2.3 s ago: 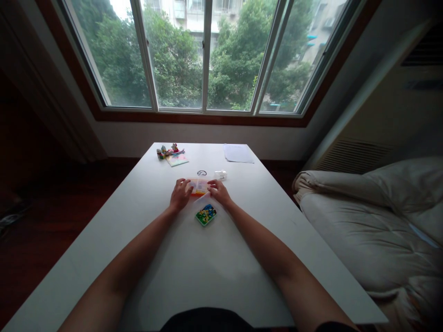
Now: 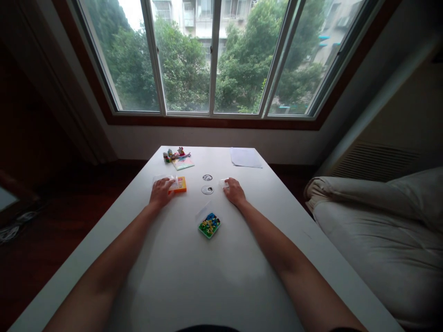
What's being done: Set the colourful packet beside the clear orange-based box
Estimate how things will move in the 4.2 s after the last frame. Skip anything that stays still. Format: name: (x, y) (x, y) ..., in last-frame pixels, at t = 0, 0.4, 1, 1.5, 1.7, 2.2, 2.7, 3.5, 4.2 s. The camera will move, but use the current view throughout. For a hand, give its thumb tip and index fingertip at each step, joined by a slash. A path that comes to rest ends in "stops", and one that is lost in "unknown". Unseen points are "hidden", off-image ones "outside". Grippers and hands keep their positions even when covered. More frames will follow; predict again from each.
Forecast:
clear box with orange base: (174, 185) (173, 185) (164, 184) (160, 185) stops
left hand: (174, 191)/(176, 181) (188, 185)/(184, 178) (176, 187)/(176, 178) (171, 188)/(171, 179) (171, 187)/(169, 179) (170, 189)/(167, 179) (168, 187)/(167, 179) (168, 186)/(165, 179) (204, 218)/(212, 204)

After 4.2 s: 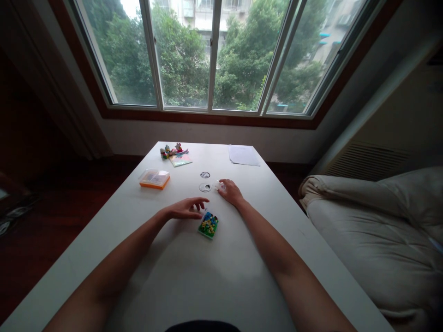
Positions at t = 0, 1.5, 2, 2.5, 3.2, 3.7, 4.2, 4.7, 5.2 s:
colourful packet: (208, 225) (195, 195) (193, 194) (206, 197) (203, 195) (205, 195) (205, 196) (203, 195) (201, 194)
small clear plastic case: (219, 186) (217, 182) (211, 185) (209, 187) (209, 187) stops
left hand: (201, 216)/(209, 202) (190, 185)/(192, 184) (185, 181)/(183, 180) (199, 187)/(197, 187) (198, 187)/(199, 185) (206, 189)/(205, 180) (206, 190)/(202, 180) (207, 194)/(207, 184) (199, 193)/(204, 190)
right hand: (220, 190)/(219, 182) (216, 186)/(217, 180) (211, 190)/(211, 183) (211, 191)/(210, 185) (212, 189)/(212, 184) (211, 190)/(209, 185) (212, 188)/(209, 184) (217, 180)/(214, 184) (215, 183)/(213, 180)

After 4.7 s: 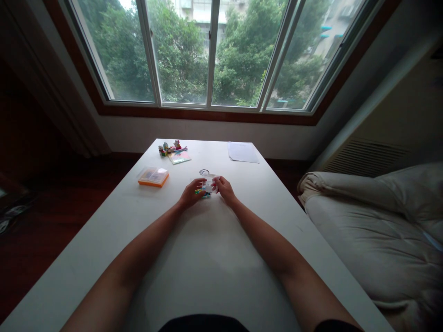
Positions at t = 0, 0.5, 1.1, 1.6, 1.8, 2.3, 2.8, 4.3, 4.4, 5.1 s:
colourful packet: (203, 193) (201, 192) (200, 191) (200, 192) (201, 191) (200, 191) (200, 191) (193, 186) stops
left hand: (206, 192)/(207, 182) (198, 190)/(204, 187) (193, 190)/(197, 186) (201, 191)/(203, 177) (204, 191)/(206, 177) (202, 186)/(201, 178) (201, 187)/(198, 171) (192, 190)/(196, 177) (192, 190)/(197, 177) (196, 187)/(192, 177)
right hand: (216, 178)/(214, 182) (214, 180)/(213, 178) (209, 188)/(205, 183) (216, 180)/(214, 177) (215, 179)/(212, 178) (213, 182)/(208, 178) (212, 184)/(213, 179) (207, 193)/(203, 183) stops

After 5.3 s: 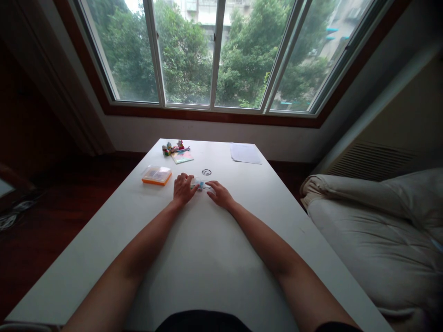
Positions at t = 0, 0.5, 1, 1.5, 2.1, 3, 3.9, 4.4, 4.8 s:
colourful packet: (197, 185) (196, 186) (181, 180) (179, 178) stops
left hand: (198, 185)/(194, 178) (199, 187)/(198, 178) (186, 182)/(185, 174) (190, 185)/(192, 182) (188, 184)/(190, 181) (177, 173)/(178, 167) (145, 176)/(139, 171) (143, 179)/(143, 172) (145, 177)/(143, 173)
right hand: (209, 193)/(205, 183) (208, 196)/(202, 194) stops

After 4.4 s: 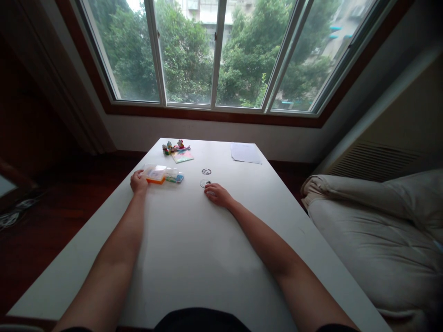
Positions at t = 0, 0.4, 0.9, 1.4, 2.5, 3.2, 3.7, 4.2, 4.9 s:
left hand: (143, 178)/(143, 171) (145, 176)/(143, 172) (146, 176)/(143, 169) (187, 187)/(189, 183) (168, 187)/(164, 191) (162, 184)/(159, 185) (161, 182)/(159, 183) (163, 182)/(160, 182) (179, 186)/(181, 184)

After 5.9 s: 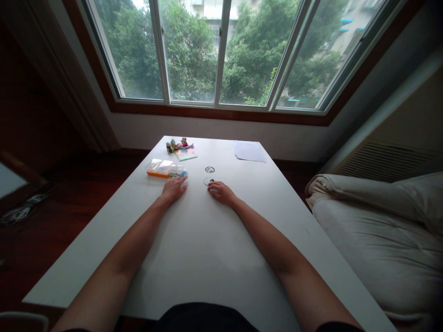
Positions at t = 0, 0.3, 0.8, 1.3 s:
left hand: (187, 185)/(187, 177) (187, 185)/(187, 177) (189, 187)/(192, 180) (204, 196)/(204, 185)

